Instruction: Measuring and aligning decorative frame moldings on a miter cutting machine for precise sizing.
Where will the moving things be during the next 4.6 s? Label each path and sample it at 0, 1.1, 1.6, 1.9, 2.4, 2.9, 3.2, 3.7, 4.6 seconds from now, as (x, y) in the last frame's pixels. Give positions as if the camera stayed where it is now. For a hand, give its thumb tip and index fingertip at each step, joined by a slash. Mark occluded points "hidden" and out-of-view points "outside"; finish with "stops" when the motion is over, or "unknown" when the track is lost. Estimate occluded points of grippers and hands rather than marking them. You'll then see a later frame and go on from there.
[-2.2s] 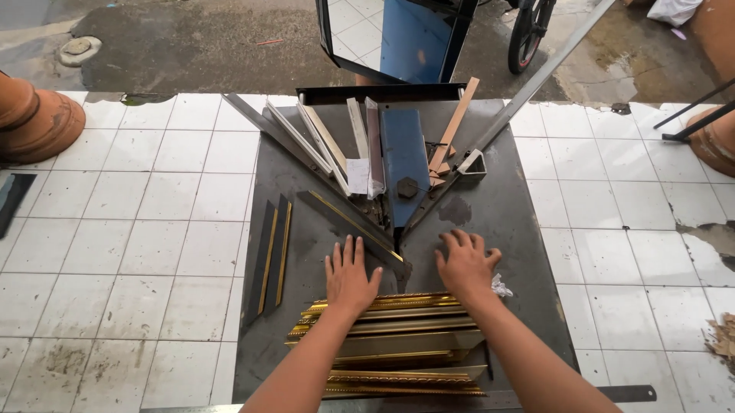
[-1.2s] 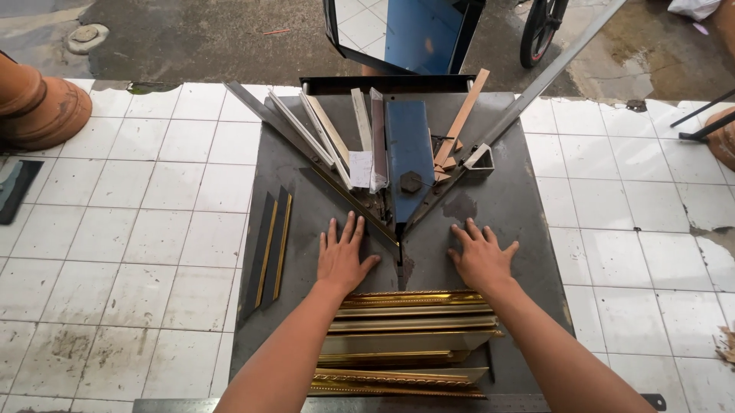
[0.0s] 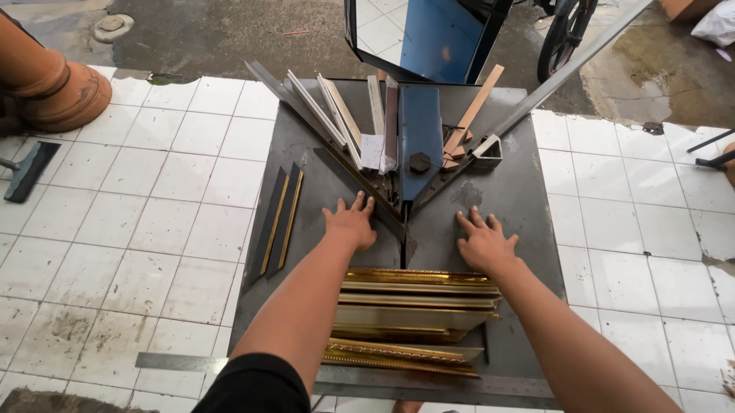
black molding strip with gold edge: (359, 193) (376, 243) (438, 243) (434, 229) (430, 229) (430, 229) (428, 229) (433, 224) (435, 195)
left hand: (372, 232)/(369, 201) (388, 253)/(384, 237) (409, 271)/(386, 262) (365, 253)/(349, 219) (366, 258)/(350, 219) (364, 259)/(348, 218) (365, 259)/(348, 218) (367, 258)/(349, 218) (368, 227)/(352, 191)
right hand: (463, 240)/(459, 215) (444, 246)/(440, 245) (448, 237)/(447, 247) (458, 217)/(476, 216) (435, 247)/(444, 222) (433, 234)/(448, 215) (428, 236)/(445, 217) (431, 234)/(448, 213) (430, 206)/(448, 185)

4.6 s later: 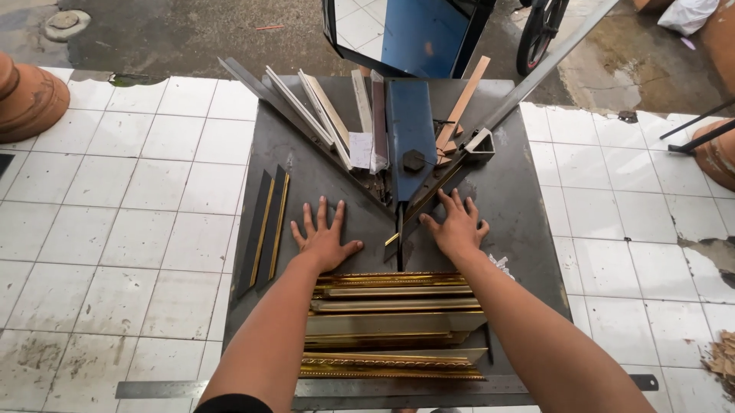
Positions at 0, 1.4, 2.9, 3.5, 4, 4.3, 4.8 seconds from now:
black molding strip with gold edge: (428, 203) (321, 255) (254, 266) stops
stack of gold frame moldings: (393, 324) (393, 324) (391, 357) stops
left hand: (361, 242)/(341, 204) (308, 306)/(300, 285) (382, 402)/(379, 393) outside outside outside outside
right hand: (424, 215)/(441, 193) (305, 264)/(319, 251) (443, 386)/(446, 389) (451, 403)/(466, 401) (431, 403)/(430, 386) (431, 405)/(444, 398) (452, 394)/(473, 402)

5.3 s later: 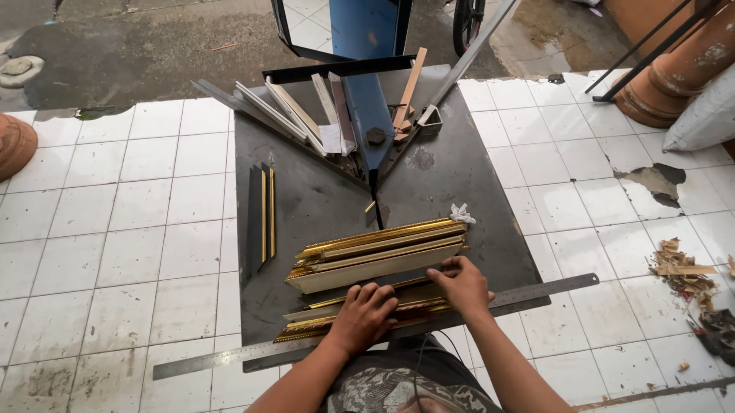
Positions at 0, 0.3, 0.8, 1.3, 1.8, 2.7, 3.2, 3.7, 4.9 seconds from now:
black molding strip with gold edge: (379, 288) (391, 268) (341, 194) (451, 168) (485, 133) (479, 122) (489, 120) (333, 150) (333, 160)
crumpled white rag: (462, 213) (462, 213) (462, 213) (498, 190) (532, 169) (459, 165) hidden hidden hidden
stack of gold frame moldings: (379, 270) (393, 290) stops
left hand: (393, 321)/(394, 302) (378, 288)/(370, 263) (350, 216)/(330, 228) (458, 183)/(432, 196) (491, 142)/(482, 157) (490, 130)/(478, 138) (489, 129)/(484, 128) (355, 160)/(343, 158) (357, 183)/(332, 160)
right hand: (428, 270)/(442, 270) (441, 252)/(449, 244) (383, 221)/(359, 218) (476, 212)/(453, 207) (538, 168)/(531, 168) (457, 170)/(464, 174) (501, 127)/(497, 132) (449, 167)/(449, 167) (423, 187)/(428, 167)

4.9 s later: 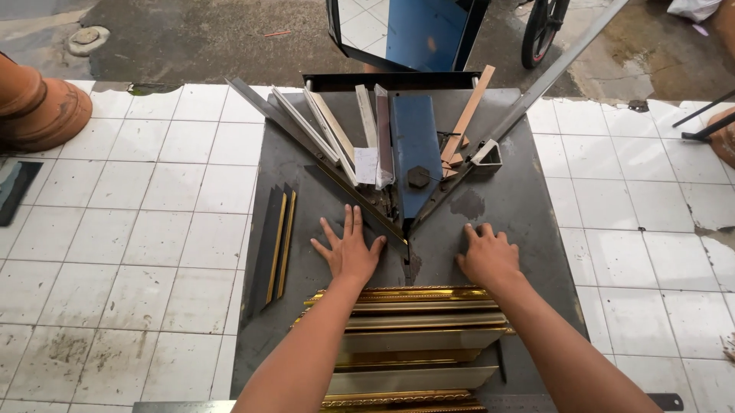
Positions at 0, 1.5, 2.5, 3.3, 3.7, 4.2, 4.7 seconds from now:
black molding strip with gold edge: (356, 206) (352, 206) (356, 191) (356, 211) (369, 237) (429, 245) (433, 229)
left hand: (381, 238)/(355, 207) (378, 236)/(352, 206) (379, 216)/(353, 187) (377, 247)/(370, 221) (387, 239)/(389, 235) (414, 273)/(391, 263) (365, 252)/(351, 219)
right hand: (459, 256)/(470, 229) (474, 256)/(468, 232) (472, 235)/(466, 210) (478, 258)/(468, 230) (442, 236)/(436, 234) (471, 226)/(453, 242) (460, 212)/(478, 206)

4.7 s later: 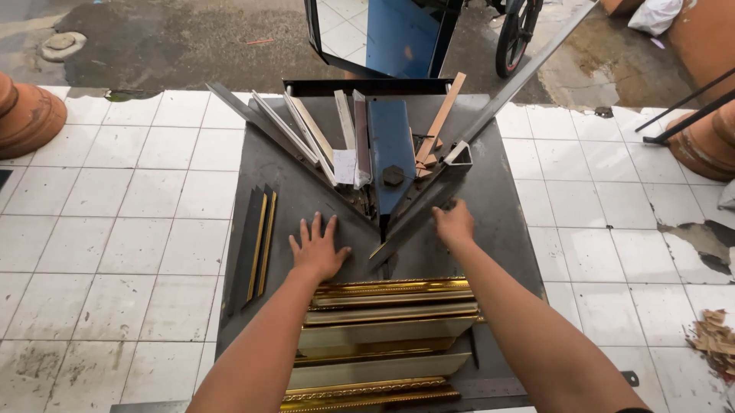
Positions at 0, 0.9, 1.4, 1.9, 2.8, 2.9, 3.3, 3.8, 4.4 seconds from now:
black molding strip with gold edge: (411, 226) (409, 215) (410, 216) (410, 184) (430, 233) (431, 245) (346, 201) (268, 234) (260, 237)
small black and gold offcut: hidden hidden hidden (376, 222) (372, 256) (355, 248) (254, 291) (203, 294) (234, 255)
left hand: (347, 248)/(333, 218) (350, 251)/(333, 221) (351, 250)/(334, 220) (352, 219)/(336, 192) (365, 263)/(356, 255) (352, 257)/(344, 256) (248, 303)/(246, 304) (190, 311)/(187, 308) (223, 271)/(217, 270)
right hand: (436, 209)/(453, 204) (418, 218)/(428, 199) (410, 221)/(429, 196) (408, 191)/(426, 169) (450, 235)/(439, 209) (461, 242)/(451, 224) (360, 237)/(367, 225) (261, 249)/(271, 240) (240, 232)/(253, 233)

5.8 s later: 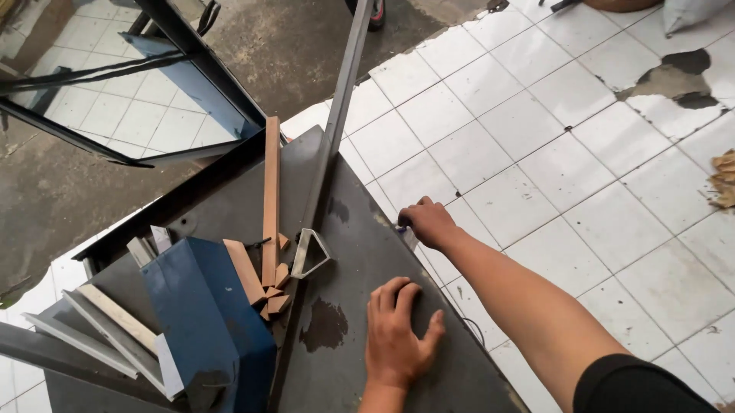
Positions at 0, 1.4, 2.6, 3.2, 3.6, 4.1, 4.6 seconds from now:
left hand: (437, 312)/(419, 291) outside outside outside outside outside outside
right hand: (423, 221)/(403, 228) outside outside outside outside outside outside

